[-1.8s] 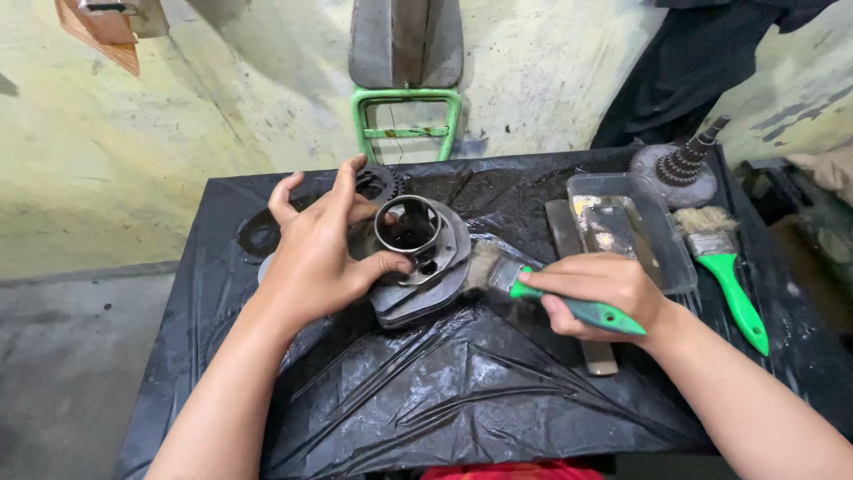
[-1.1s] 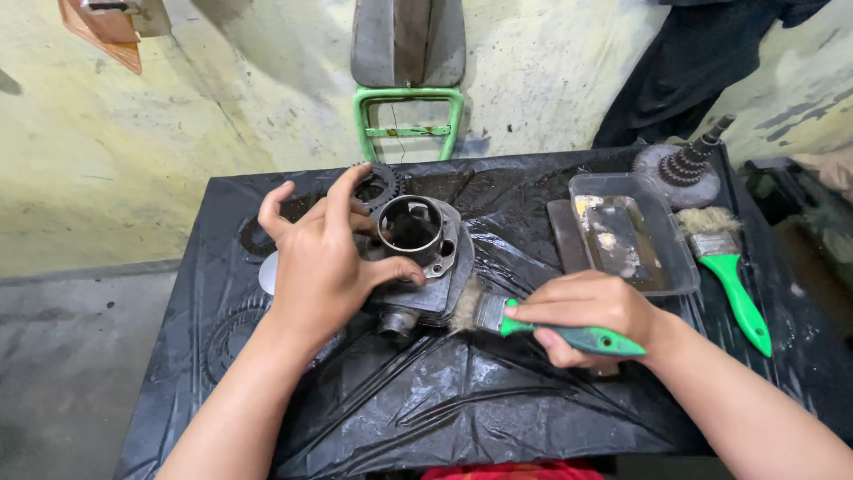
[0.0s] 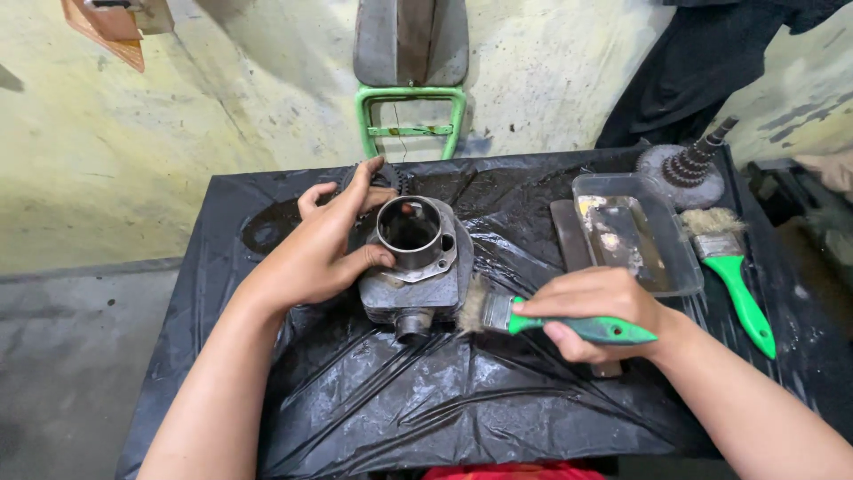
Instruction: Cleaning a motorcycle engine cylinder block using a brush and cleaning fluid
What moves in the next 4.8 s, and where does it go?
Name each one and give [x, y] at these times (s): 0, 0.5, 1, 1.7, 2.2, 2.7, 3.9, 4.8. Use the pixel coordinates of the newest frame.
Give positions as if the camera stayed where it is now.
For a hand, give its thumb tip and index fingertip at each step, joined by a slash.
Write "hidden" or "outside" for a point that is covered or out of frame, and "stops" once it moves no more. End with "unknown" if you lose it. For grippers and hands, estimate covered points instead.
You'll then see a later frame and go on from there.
paintbrush with green and dark gray handle: [553, 321] [561, 304] [558, 314] [564, 282] [546, 298] [538, 284] [535, 321] [554, 281]
left hand: [394, 260]/[378, 163] [386, 259]/[367, 159] [390, 270]/[357, 144] [370, 251]/[352, 147] [365, 225]/[335, 130] [420, 268]/[324, 150] [440, 213]/[340, 144] [385, 298]/[387, 196]
right hand: [547, 324]/[518, 312] [555, 304]/[532, 293] [555, 314]/[526, 303] [558, 284]/[536, 267] [540, 310]/[517, 287] [533, 298]/[515, 268] [533, 328]/[506, 311] [549, 288]/[530, 266]

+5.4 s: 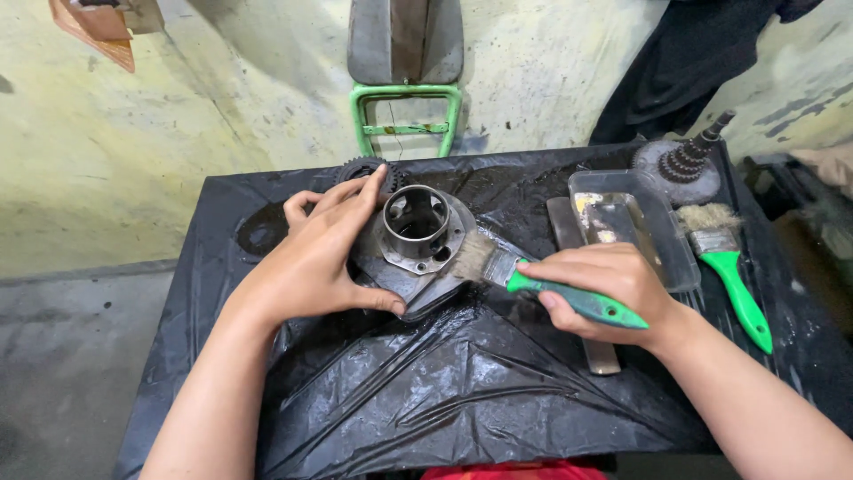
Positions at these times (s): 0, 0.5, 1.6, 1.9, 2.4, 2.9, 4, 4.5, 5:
paintbrush with green and dark gray handle: [548, 287] [551, 284] [565, 278] [533, 317] [547, 288] [549, 287] [509, 340] [509, 341] [521, 326]
right hand: [541, 292]/[523, 273] [544, 295]/[525, 271] [560, 279]/[543, 262] [527, 326]/[509, 304] [542, 293]/[524, 267] [542, 291]/[532, 269] [508, 350]/[489, 319] [505, 353]/[486, 324] [518, 336]/[502, 308]

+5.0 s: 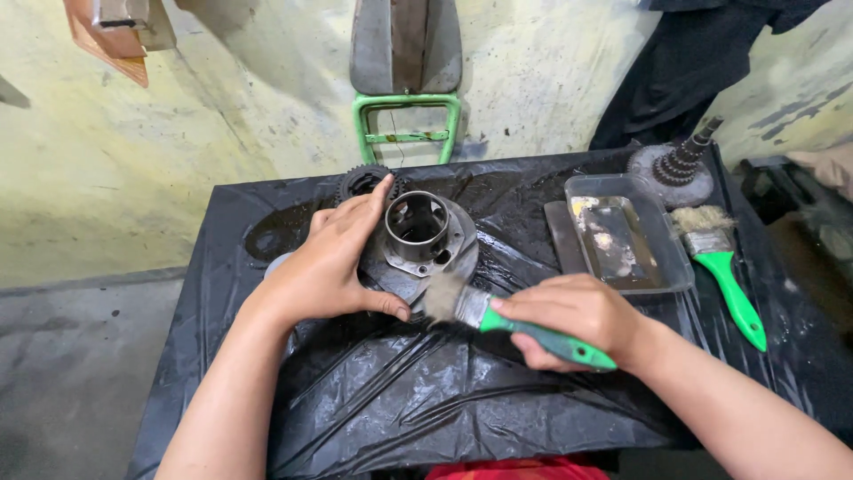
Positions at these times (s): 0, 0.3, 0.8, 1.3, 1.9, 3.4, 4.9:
paintbrush with green and dark gray handle: [518, 325] [523, 327] [509, 339] [508, 343] [520, 321] [535, 305] [509, 333]
right hand: [516, 335]/[501, 308] [520, 331]/[506, 305] [507, 351]/[492, 321] [505, 351]/[486, 325] [519, 327]/[502, 303] [530, 314]/[518, 289] [509, 356]/[494, 327]

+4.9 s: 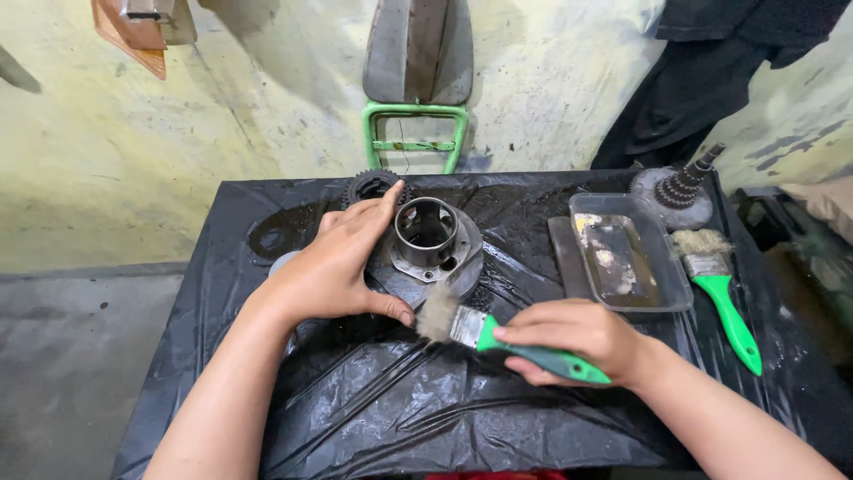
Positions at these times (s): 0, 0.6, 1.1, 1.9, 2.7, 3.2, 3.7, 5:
paintbrush with green and dark gray handle: [512, 341] [531, 323] [543, 307] [523, 326] [512, 341] [511, 342] [525, 326] [520, 333]
right hand: [510, 364]/[497, 334] [524, 334]/[511, 315] [537, 317]/[529, 298] [519, 342]/[506, 324] [511, 360]/[494, 332] [508, 359]/[493, 334] [519, 334]/[507, 316] [515, 346]/[500, 325]

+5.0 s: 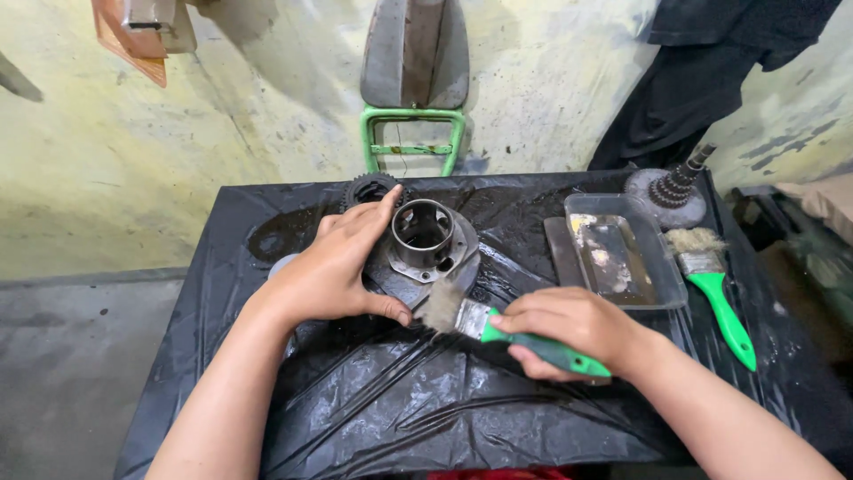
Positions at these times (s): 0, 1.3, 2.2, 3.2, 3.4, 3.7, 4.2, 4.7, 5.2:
paintbrush with green and dark gray handle: [516, 335] [523, 325] [539, 306] [529, 323] [512, 341] [515, 338] [502, 351] [504, 378] [493, 373]
right hand: [512, 347]/[497, 327] [522, 334]/[506, 316] [532, 314]/[527, 297] [520, 333]/[513, 308] [507, 351]/[493, 330] [502, 355]/[498, 321] [498, 367]/[483, 341] [497, 386]/[491, 374] [482, 383]/[480, 366]

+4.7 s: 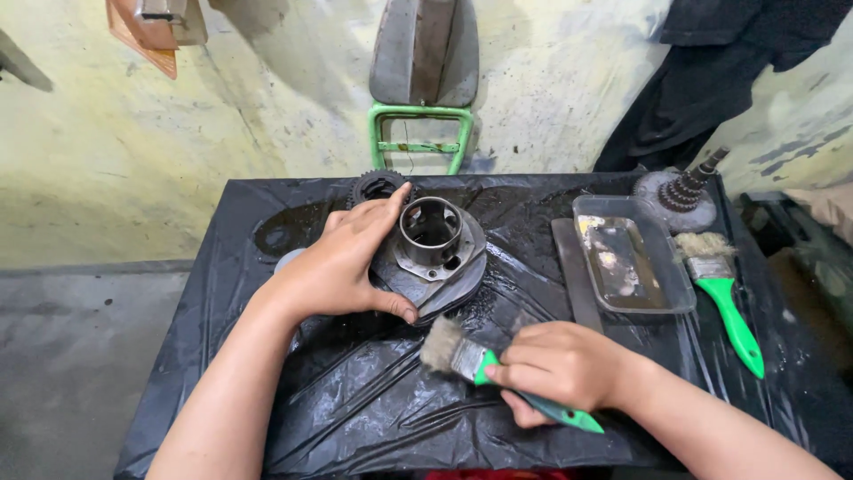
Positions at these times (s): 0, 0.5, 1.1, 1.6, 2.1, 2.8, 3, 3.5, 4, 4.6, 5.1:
paintbrush with green and dark gray handle: [509, 377] [498, 372] [543, 333] [546, 330] [523, 347] [512, 362] [516, 345] [510, 352] [537, 343] [541, 306] [547, 305]
right hand: [502, 386]/[497, 373] [487, 382]/[485, 365] [535, 331]/[527, 327] [541, 327]/[528, 324] [520, 346]/[508, 336] [504, 373]/[494, 354] [510, 346]/[499, 337] [500, 358]/[491, 344] [516, 353]/[510, 331] [526, 313]/[521, 300] [531, 309]/[521, 296]

